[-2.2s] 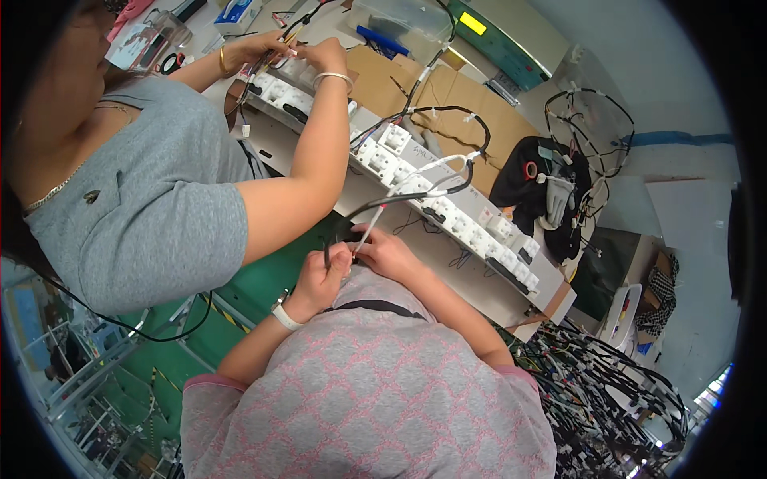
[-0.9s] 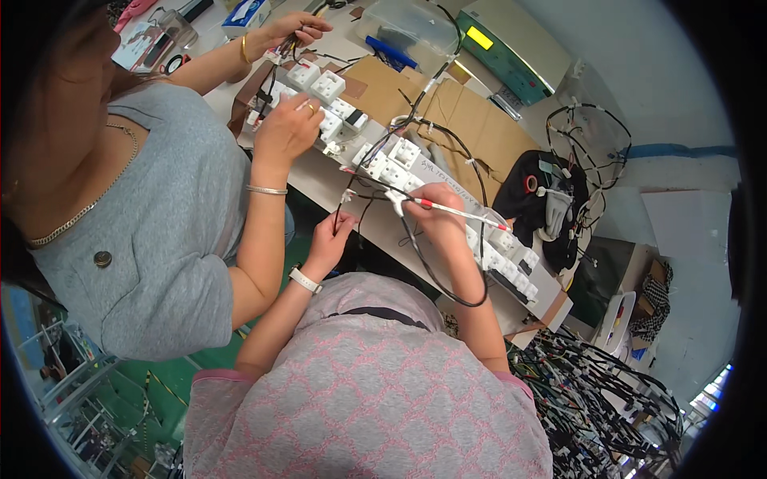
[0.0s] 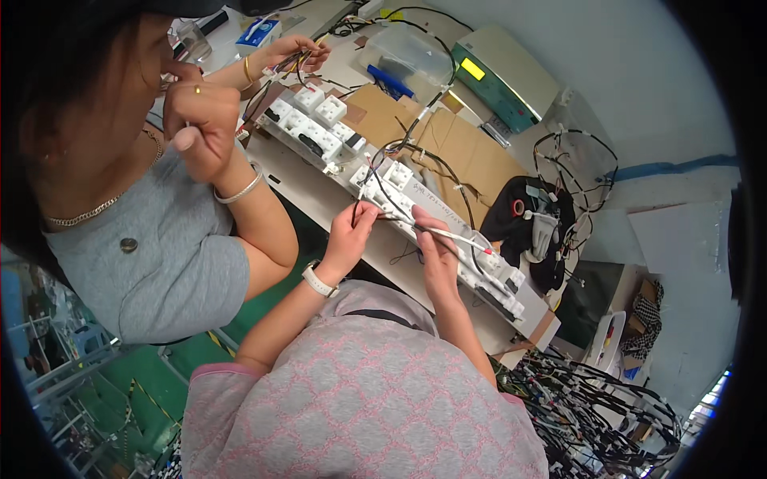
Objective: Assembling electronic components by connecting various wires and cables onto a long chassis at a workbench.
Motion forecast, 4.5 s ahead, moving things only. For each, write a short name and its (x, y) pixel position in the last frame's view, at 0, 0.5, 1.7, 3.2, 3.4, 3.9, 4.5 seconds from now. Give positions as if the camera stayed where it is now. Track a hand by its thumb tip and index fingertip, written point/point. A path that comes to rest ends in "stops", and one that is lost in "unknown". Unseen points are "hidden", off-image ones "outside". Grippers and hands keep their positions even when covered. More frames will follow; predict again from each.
black and white branched wire harness: (443, 168) (444, 169) (447, 161) (428, 143) (424, 141) (422, 141) (430, 144)
left hand: (375, 210)/(379, 211) (387, 188)/(383, 180) (408, 235)/(394, 224) (377, 218)/(372, 186) (391, 212)/(379, 185) (380, 212)/(381, 194) (372, 227)/(374, 195)
right hand: (416, 236)/(421, 216) (459, 299)/(471, 306) (407, 199)/(405, 211) (393, 181)/(403, 165) (392, 184)/(402, 170) (396, 184)/(404, 166) (427, 191)/(441, 167)

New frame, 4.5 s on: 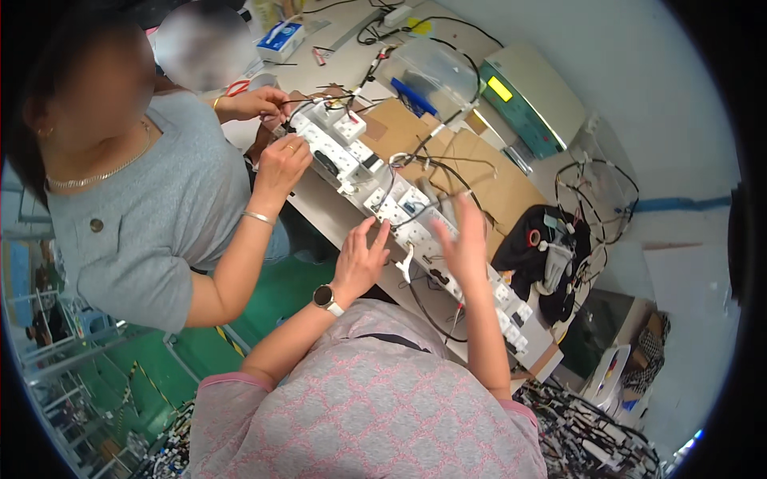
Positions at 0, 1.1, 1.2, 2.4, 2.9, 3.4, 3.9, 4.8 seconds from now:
black and white branched wire harness: (451, 171) (466, 196) (467, 196) (481, 208) (480, 209) (481, 209) (484, 207) (476, 199)
left hand: (385, 251)/(389, 221) (407, 337)/(407, 345) (407, 337)/(406, 345) (434, 294)/(450, 287) (434, 302)/(453, 297) (442, 304)/(455, 304) (442, 290)/(457, 289) (405, 314)/(399, 309)
right hand: (443, 221)/(460, 197) (439, 320)/(434, 306) (429, 328)/(426, 315) (461, 318)/(463, 311) (461, 320)/(465, 314) (464, 319)/(467, 315) (464, 312)/(469, 310) (465, 306)/(475, 301)

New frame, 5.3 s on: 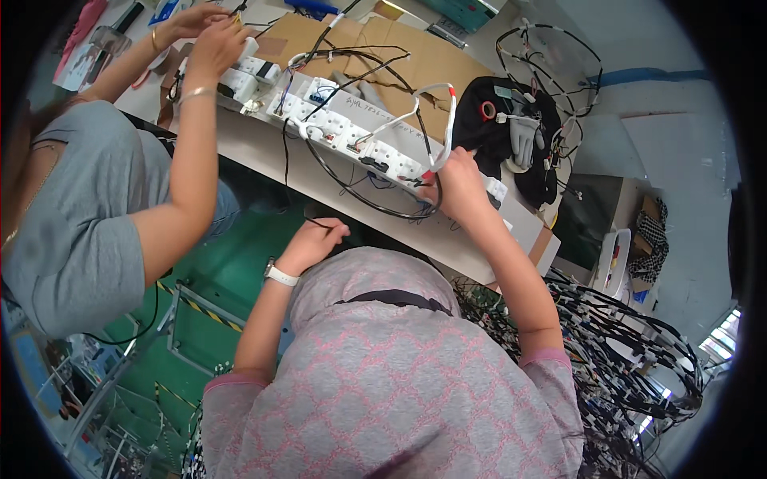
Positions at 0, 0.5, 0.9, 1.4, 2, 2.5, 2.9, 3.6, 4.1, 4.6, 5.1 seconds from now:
black and white branched wire harness: (388, 69) (366, 70) (363, 60) (339, 43) (468, 70) (398, 58) (405, 55) (486, 84) (441, 68) (444, 69) (439, 65)
left hand: (342, 228)/(342, 233) (380, 239)/(383, 243) (383, 237)/(391, 244) (429, 236)/(433, 201) (467, 189)/(459, 189) (441, 268)/(430, 249) (277, 150)/(250, 120) (494, 183)/(501, 176) (452, 165)/(451, 159) (442, 177)/(446, 172) (444, 183)/(449, 180)
right hand: (426, 194)/(432, 178) (429, 199)/(438, 187) (434, 190)/(444, 180) (503, 231)/(491, 260) (474, 219)/(468, 196) (479, 183)/(485, 186) (510, 185)/(512, 189) (495, 187)/(489, 186) (467, 185)/(467, 180) (468, 176)/(470, 172) (461, 168)/(471, 167)

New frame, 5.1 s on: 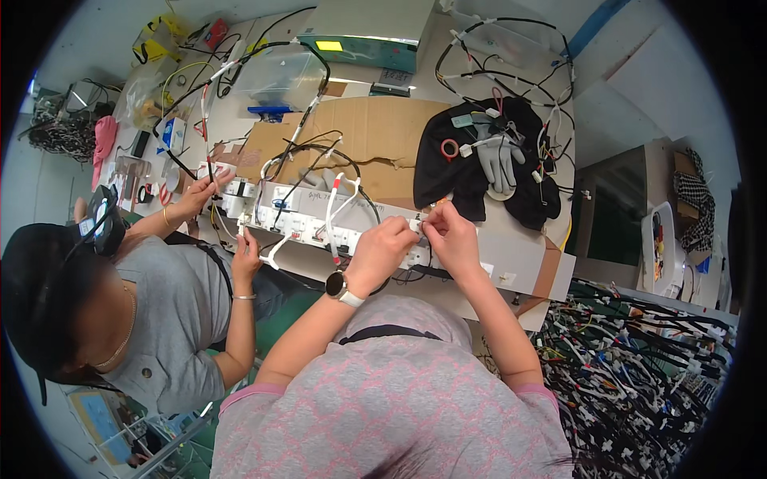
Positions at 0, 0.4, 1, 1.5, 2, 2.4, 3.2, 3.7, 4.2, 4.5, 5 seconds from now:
black and white branched wire harness: (336, 153) (340, 155) (334, 154) (334, 153) (326, 150) (322, 153) (311, 162) stops
left hand: (410, 243)/(413, 239) (408, 233)/(409, 228) (414, 224)/(416, 223) (413, 226)/(417, 224) (414, 223)/(418, 222) (415, 227)/(421, 224) (300, 450)/(307, 450) outside (297, 259)/(269, 243) (310, 252)/(293, 225) (310, 253)/(302, 231)
right hand: (426, 223)/(434, 219) (427, 224)/(436, 220) (427, 237)/(440, 236) (426, 234)/(432, 238) (429, 232)/(433, 231) (427, 235)/(424, 227) (440, 245)/(422, 227) (442, 271)/(427, 229) (448, 276)/(426, 229) stops

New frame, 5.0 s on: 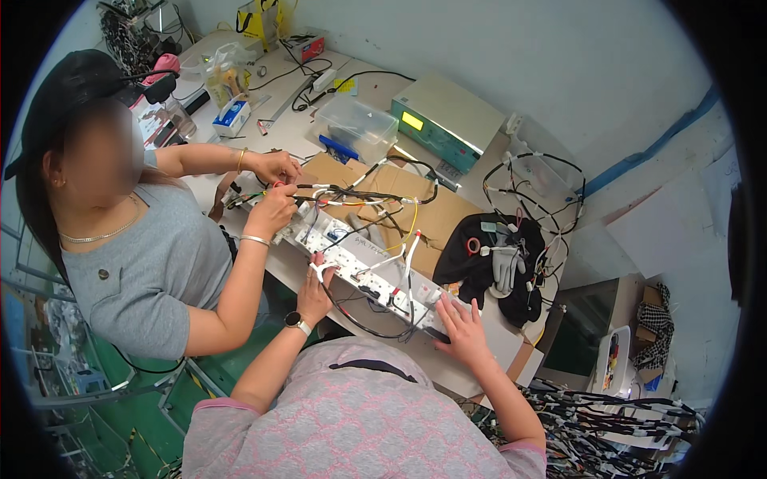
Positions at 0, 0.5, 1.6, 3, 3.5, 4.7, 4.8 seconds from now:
left hand: (324, 289)/(330, 266) (327, 287)/(331, 267) (284, 242)/(283, 239) (288, 233)/(294, 230) (276, 226)/(283, 224) unknown

